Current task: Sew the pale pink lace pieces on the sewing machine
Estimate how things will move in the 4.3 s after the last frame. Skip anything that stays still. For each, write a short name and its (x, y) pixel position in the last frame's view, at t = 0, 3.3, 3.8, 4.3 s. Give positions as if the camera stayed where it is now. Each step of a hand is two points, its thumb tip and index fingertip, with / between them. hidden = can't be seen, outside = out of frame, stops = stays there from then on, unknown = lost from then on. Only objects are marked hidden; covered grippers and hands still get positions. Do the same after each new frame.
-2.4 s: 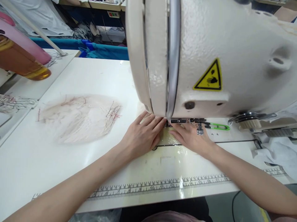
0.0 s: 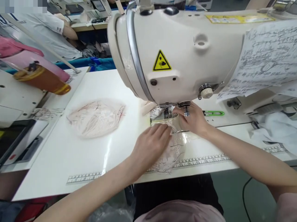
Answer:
clear plastic bag: (110, 211) (110, 211) outside outside

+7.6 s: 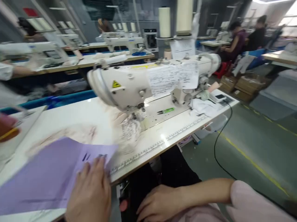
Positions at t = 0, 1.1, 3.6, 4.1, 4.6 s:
purple paper with QR codes: hidden (99, 165) (82, 173) (64, 192) (64, 192)
smartphone: hidden (201, 112) hidden (119, 213) (115, 203)
right hand: outside (198, 118)/(198, 110) unknown

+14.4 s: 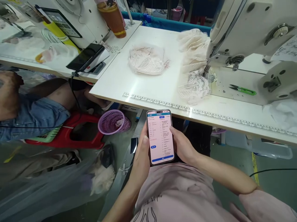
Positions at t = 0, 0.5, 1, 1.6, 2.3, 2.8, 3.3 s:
smartphone: (161, 137) (162, 134) (164, 127) (164, 127) (164, 129) (162, 134) (162, 135)
left hand: (145, 133)/(149, 120) (148, 134)/(150, 120) (171, 154)/(150, 125) (170, 150)/(149, 125) (171, 153)/(148, 127) (154, 133)/(151, 121) (157, 128)/(155, 122)
right hand: (170, 126)/(158, 127) (173, 123)/(160, 124) (176, 118)/(164, 118) (175, 118)/(162, 118) (162, 131)/(163, 124) (168, 128)/(161, 126) (170, 128)/(161, 126)

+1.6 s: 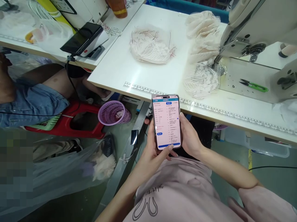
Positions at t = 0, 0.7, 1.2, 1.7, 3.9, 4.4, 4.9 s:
smartphone: (167, 121) (167, 123) (166, 128) (166, 130) hidden (196, 99) (224, 97)
left hand: (173, 145)/(152, 118) (174, 148)/(151, 120) (157, 127)/(154, 114) (160, 122)/(158, 115) (205, 165)/(203, 151) (215, 166)/(213, 169) unknown
right hand: (180, 112)/(166, 112) (166, 126)/(166, 118) (173, 122)/(164, 120) (174, 123)/(164, 120) unknown

